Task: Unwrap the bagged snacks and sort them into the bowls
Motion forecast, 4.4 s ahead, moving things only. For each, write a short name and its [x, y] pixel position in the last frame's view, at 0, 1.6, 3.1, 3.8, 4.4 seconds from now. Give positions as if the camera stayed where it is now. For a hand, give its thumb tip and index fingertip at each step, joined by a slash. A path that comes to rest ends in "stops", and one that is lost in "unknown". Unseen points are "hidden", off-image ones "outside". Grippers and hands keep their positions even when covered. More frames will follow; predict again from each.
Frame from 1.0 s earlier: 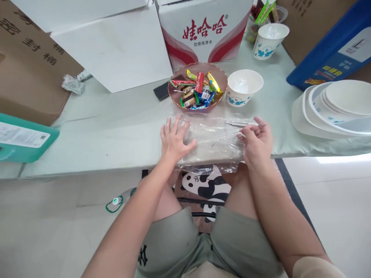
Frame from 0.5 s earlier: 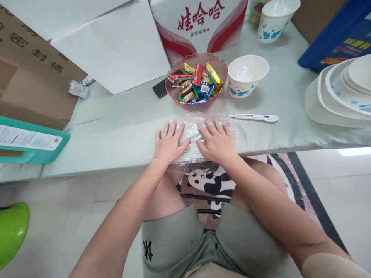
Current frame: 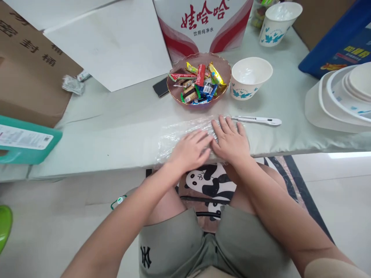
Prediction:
clear plastic wrap sheet: [194, 139] [176, 137] [191, 146] [203, 137] [191, 140]
right hand: [210, 136]/[212, 121] [211, 153]/[207, 138] [258, 121]/[287, 102] [241, 123]/[249, 108] [222, 140]/[217, 133]

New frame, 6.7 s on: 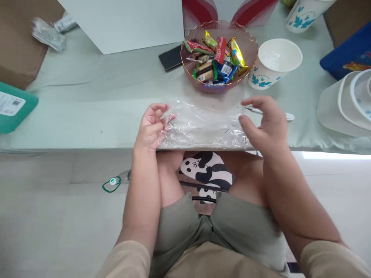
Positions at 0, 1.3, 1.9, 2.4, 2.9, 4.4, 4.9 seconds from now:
clear plastic wrap sheet: [204, 127] [216, 105] [222, 107] [225, 110] [222, 136] [219, 124] [217, 121]
left hand: [169, 123]/[162, 109] [215, 118]/[213, 125] [210, 129]/[196, 103] [206, 126]/[214, 121] [220, 136]/[208, 101] [205, 117]/[203, 116] [208, 124]/[206, 120]
right hand: [239, 118]/[239, 104] [232, 112]/[234, 117] [246, 116]/[249, 105] [236, 129]/[234, 120] [237, 126]/[243, 125] [231, 119]/[228, 119] [230, 121]/[229, 119]

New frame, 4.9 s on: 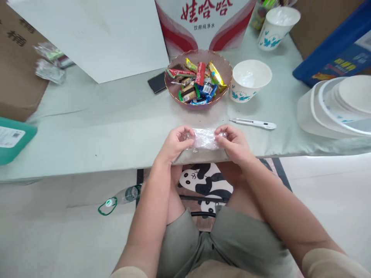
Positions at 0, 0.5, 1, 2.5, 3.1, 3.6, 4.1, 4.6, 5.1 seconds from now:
clear plastic wrap sheet: [204, 139] [201, 138] [213, 106] hidden hidden hidden hidden hidden hidden
clear plastic snack wrapping: [50, 73] [50, 73] [50, 73] [50, 73] [50, 73] [50, 73] [55, 82] [106, 116] [152, 130]
bunch of green-edged snack packets: [50, 73] [50, 73] [50, 73] [50, 73] [50, 73] [50, 73] [55, 82] [103, 117] [151, 130]
left hand: [195, 142]/[194, 138] [188, 142]/[192, 133] [205, 110]/[207, 102] [131, 116]/[124, 109] [79, 123]/[83, 125] [83, 123]/[84, 122] [81, 121]/[87, 121] [69, 129]/[66, 130] [144, 128]/[142, 119]
right hand: [216, 138]/[215, 135] [205, 140]/[208, 141] [214, 111]/[215, 112] [243, 76]/[239, 79] unknown

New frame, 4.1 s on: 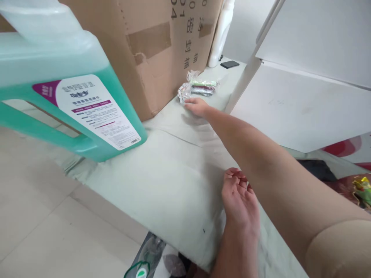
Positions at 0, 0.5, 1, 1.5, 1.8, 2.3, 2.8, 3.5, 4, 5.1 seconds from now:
clear plastic snack wrapping: [184, 94] [223, 158] [323, 248] outside outside outside outside outside outside outside
bunch of green-edged snack packets: [184, 94] [219, 157] [316, 243] outside outside outside outside outside outside outside
left hand: [237, 175]/[235, 173] [225, 181]/[223, 181] [313, 239]/[312, 221] outside outside outside outside outside outside outside
right hand: [184, 105]/[183, 105] [241, 173]/[239, 166] [353, 275]/[344, 276] outside outside outside outside outside outside outside

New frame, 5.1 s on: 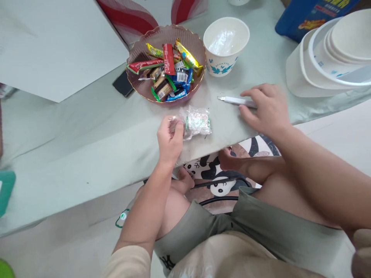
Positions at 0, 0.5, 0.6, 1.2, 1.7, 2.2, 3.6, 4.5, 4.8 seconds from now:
clear plastic snack wrapping: [193, 122] [189, 125] [188, 126] [196, 127] [193, 126] [189, 132] [175, 141] [172, 140] [171, 137]
bunch of green-edged snack packets: [198, 121] [197, 122] [198, 123] [193, 124] [192, 124] [190, 127] [184, 137] [193, 128] [192, 125]
white utility knife: [239, 101] [246, 108] stops
left hand: [180, 121]/[181, 124] [169, 132]/[166, 131] [165, 133]/[162, 130] [160, 131]/[160, 132] [167, 134]/[169, 133] [169, 153]/[173, 156] [154, 127]/[159, 133] [161, 135]/[167, 134] [159, 135]/[173, 127]
right hand: [238, 109]/[237, 100] [211, 126]/[210, 129] [213, 124]/[209, 125] [234, 113]/[230, 113] [216, 130]/[210, 119] [225, 134]/[222, 138] [186, 147]/[178, 133] [188, 145]/[184, 127] [186, 141]/[182, 124]

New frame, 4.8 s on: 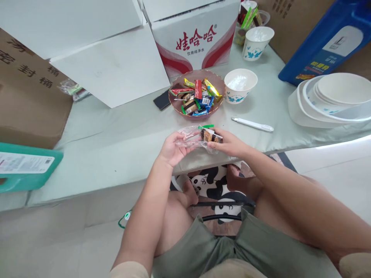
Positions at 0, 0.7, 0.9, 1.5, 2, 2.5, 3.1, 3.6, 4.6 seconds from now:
clear plastic snack wrapping: [194, 139] [198, 137] [201, 138] [201, 134] [198, 144] [197, 147] [201, 145] [200, 145] [202, 141]
bunch of green-edged snack packets: [209, 134] [217, 128] [235, 117] [222, 80] [210, 96] stops
left hand: [186, 136]/[196, 132] [182, 136]/[190, 130] [177, 135]/[180, 132] [176, 132]/[178, 128] [173, 138]/[173, 140] [174, 132]/[170, 139] [178, 134]/[177, 135] [177, 136]/[176, 137] [184, 138]/[177, 118]
right hand: [205, 143]/[202, 132] [219, 122]/[213, 125] [241, 109]/[233, 112] [210, 70]/[217, 74] [216, 123]/[217, 112] [217, 139]/[216, 137] [222, 138]/[221, 126] [227, 134]/[220, 137] [227, 126]/[230, 127]

